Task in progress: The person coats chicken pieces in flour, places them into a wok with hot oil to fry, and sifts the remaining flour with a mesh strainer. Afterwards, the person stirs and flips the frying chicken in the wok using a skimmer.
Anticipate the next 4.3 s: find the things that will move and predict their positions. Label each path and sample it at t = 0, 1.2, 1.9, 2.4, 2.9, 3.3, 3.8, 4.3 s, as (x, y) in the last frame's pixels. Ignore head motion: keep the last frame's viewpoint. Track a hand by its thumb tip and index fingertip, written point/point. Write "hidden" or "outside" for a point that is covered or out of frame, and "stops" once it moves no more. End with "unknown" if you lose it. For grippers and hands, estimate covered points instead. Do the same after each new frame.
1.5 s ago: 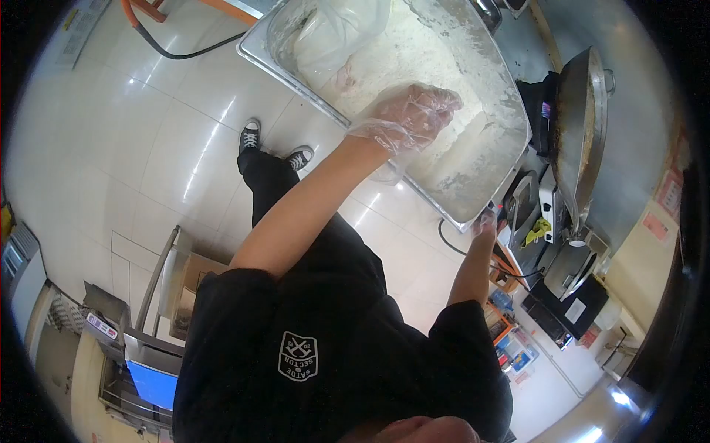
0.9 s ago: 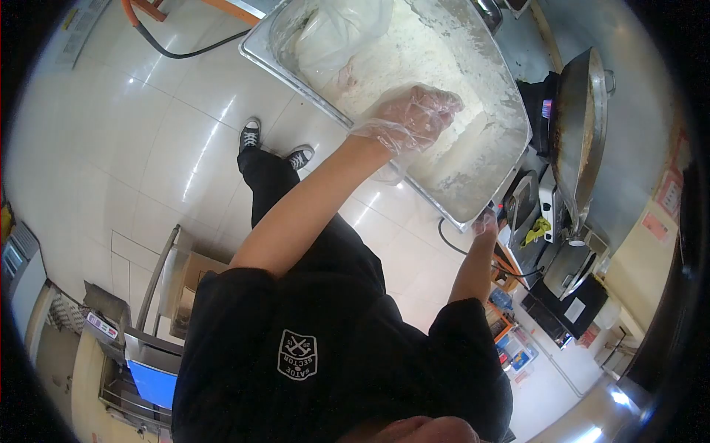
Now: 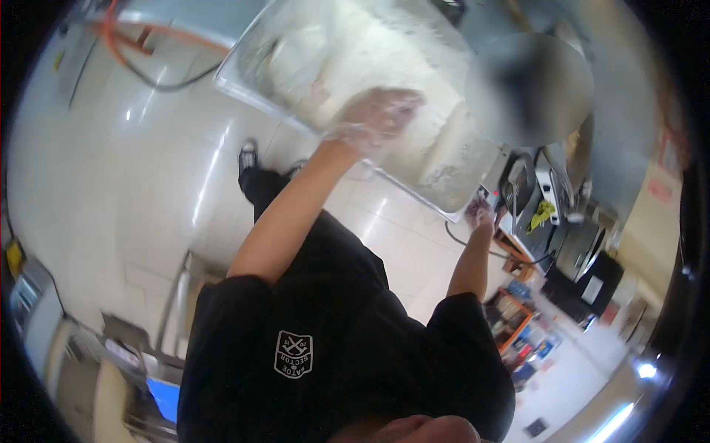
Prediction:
large steel flour tray: (372, 89) (372, 89) (372, 89) (372, 89) (372, 89) (378, 89) (373, 89) (132, 137)
dial probe thermometer: hidden (579, 221) (573, 208) (570, 202) (570, 202) (570, 202) hidden hidden
left hand: (415, 119)/(415, 101) (409, 127)/(402, 120) (408, 130)/(403, 123) (390, 110)/(384, 105) (415, 94)/(414, 72) (192, 2)/outside (190, 71)/(206, 44) (44, 248)/(47, 238)
right hand: (480, 197)/(478, 196) (575, 232)/(588, 237) (572, 231)/(589, 235) (542, 252)/(546, 250) (495, 220)/(497, 215) (485, 195)/(482, 195) (472, 205)/(476, 207) (179, 146)/(203, 141)

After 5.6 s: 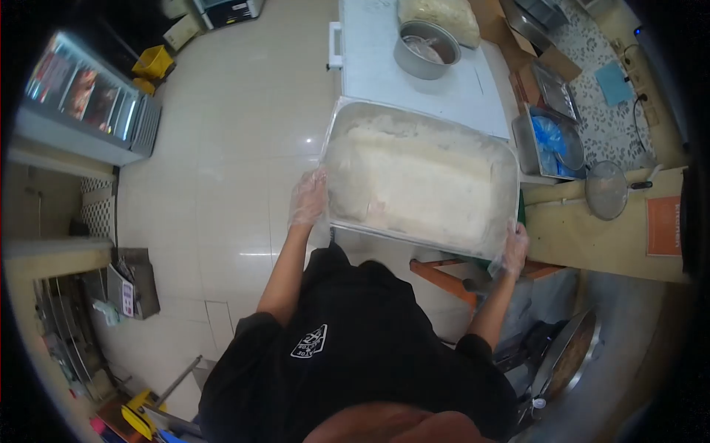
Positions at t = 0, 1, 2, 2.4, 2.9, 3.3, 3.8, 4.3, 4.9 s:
large steel flour tray: (422, 179) (434, 95) (445, 96) stops
clear plastic bag with flour: (347, 179) (347, 179) (396, 73) (400, 75) (425, 16) (431, 28) stops
small raw chicken scrap: (376, 208) (376, 208) (437, 85) (453, 91) (467, 101) (479, 97) (481, 88) (432, 379) hidden
left hand: (321, 174)/(323, 173) (365, 64)/(359, 75) (401, 25)/(396, 28) (404, 26)/(402, 30) outside outside (385, 53)/(384, 49) (472, 177)/(470, 174) (466, 275)/(465, 264)
right hand: (511, 222)/(509, 229) (515, 104)/(519, 108) (439, 85)/(442, 84) (454, 89)/(456, 88) (469, 101)/(469, 100) (481, 98)/(481, 94) (482, 92)/(483, 91) (431, 377)/(431, 377) outside

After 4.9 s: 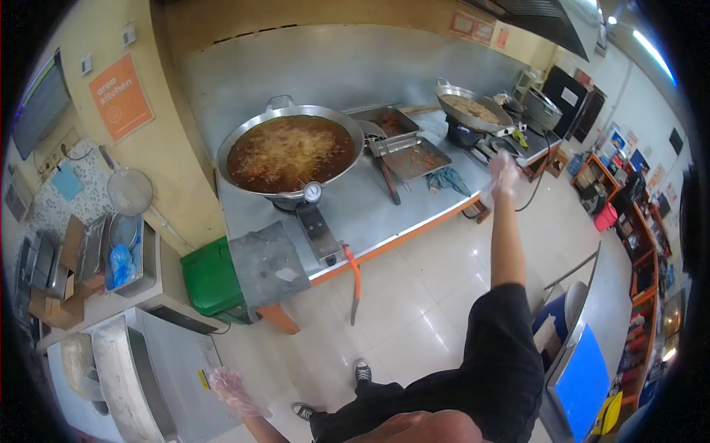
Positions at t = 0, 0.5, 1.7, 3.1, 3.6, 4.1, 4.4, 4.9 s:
large steel flour tray: (128, 385) (128, 385) (130, 393) (85, 357) (84, 348) (133, 385) stops
left hand: (214, 378)/(212, 373) (190, 441)/(190, 433) outside (147, 404)/(145, 402) (145, 403)/(142, 402) outside outside outside
right hand: (497, 164)/(494, 162) (371, 332)/(367, 331) (112, 324)/(117, 317) (38, 321)/(40, 308) (43, 305)/(46, 293) (100, 285)/(104, 281) (99, 200)/(103, 188) (107, 170)/(117, 163)

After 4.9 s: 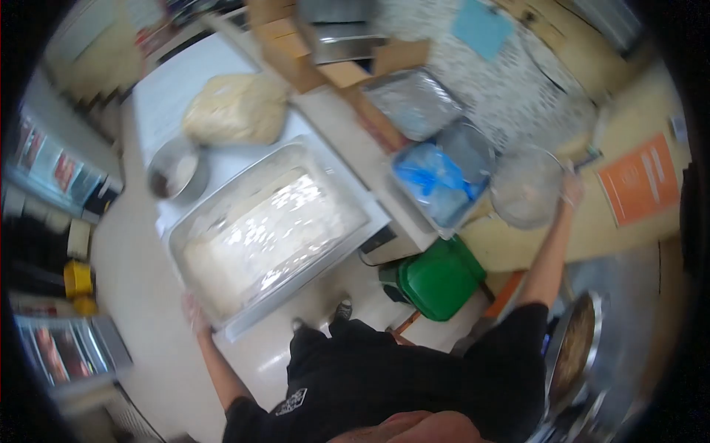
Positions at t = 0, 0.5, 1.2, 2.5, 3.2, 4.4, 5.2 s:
large steel flour tray: (266, 235) (258, 238) (238, 249) (224, 244) (207, 240) (224, 223) (211, 233)
round mesh strainer with black handle: (527, 186) (425, 180) (265, 188) (233, 199) stops
left hand: (195, 300)/(187, 292) (190, 287)/(192, 288) (184, 284)/(190, 286) (187, 280)/(188, 282) (178, 271)/(181, 274) stops
right hand: (568, 163)/(571, 169) (480, 132)/(481, 129) (275, 232)/(274, 225) (213, 231)/(217, 221) (196, 255)/(194, 237) (202, 229)/(195, 240) (226, 214)/(223, 202)

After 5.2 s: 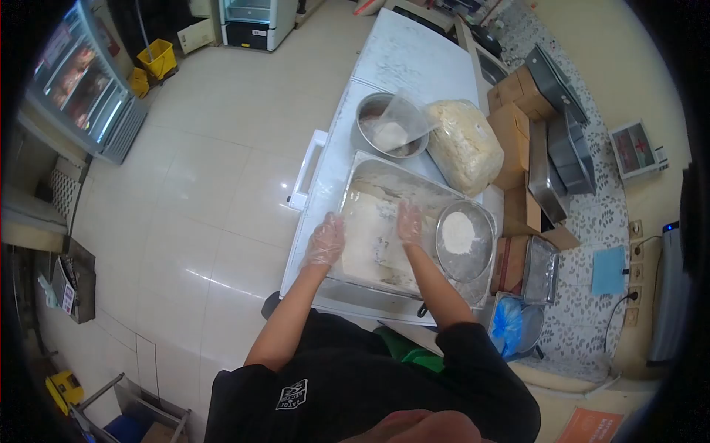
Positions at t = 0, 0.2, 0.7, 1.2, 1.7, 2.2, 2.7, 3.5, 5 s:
large steel flour tray: (408, 233) (405, 230) (405, 228) (403, 228) (399, 235) (393, 228) (400, 230) (405, 226) (395, 222)
left hand: (340, 220)/(333, 219) (342, 218)/(334, 219) (340, 218)/(333, 219) (338, 218)/(331, 220) (339, 218)/(333, 219) (339, 218)/(334, 218) (334, 211)/(323, 202) (367, 252)/(372, 248) (364, 253)/(368, 243)
right hand: (400, 215)/(405, 203) (360, 212)/(367, 199) (361, 206)/(357, 194) (382, 264)/(381, 255) (358, 235)/(360, 230) (343, 272)/(332, 257) (362, 237)/(348, 244) (469, 203)/(478, 207) (365, 235)/(364, 224)

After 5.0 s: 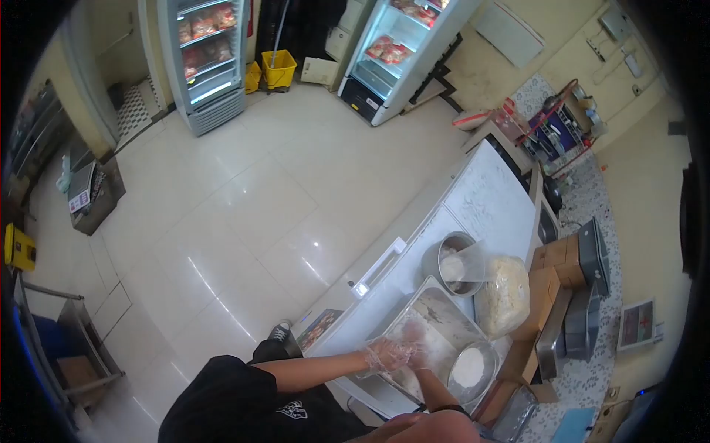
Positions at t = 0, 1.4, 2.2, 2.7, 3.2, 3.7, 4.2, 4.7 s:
large steel flour tray: (438, 346) (449, 358) (440, 357) (449, 353) (451, 357) stops
right hand: (402, 343)/(404, 333) (488, 358)/(491, 350) (434, 319)/(441, 319) (394, 315)/(397, 306) (396, 367)/(393, 362) (389, 357)/(392, 345) (378, 369)/(370, 358) (398, 353)/(389, 349)

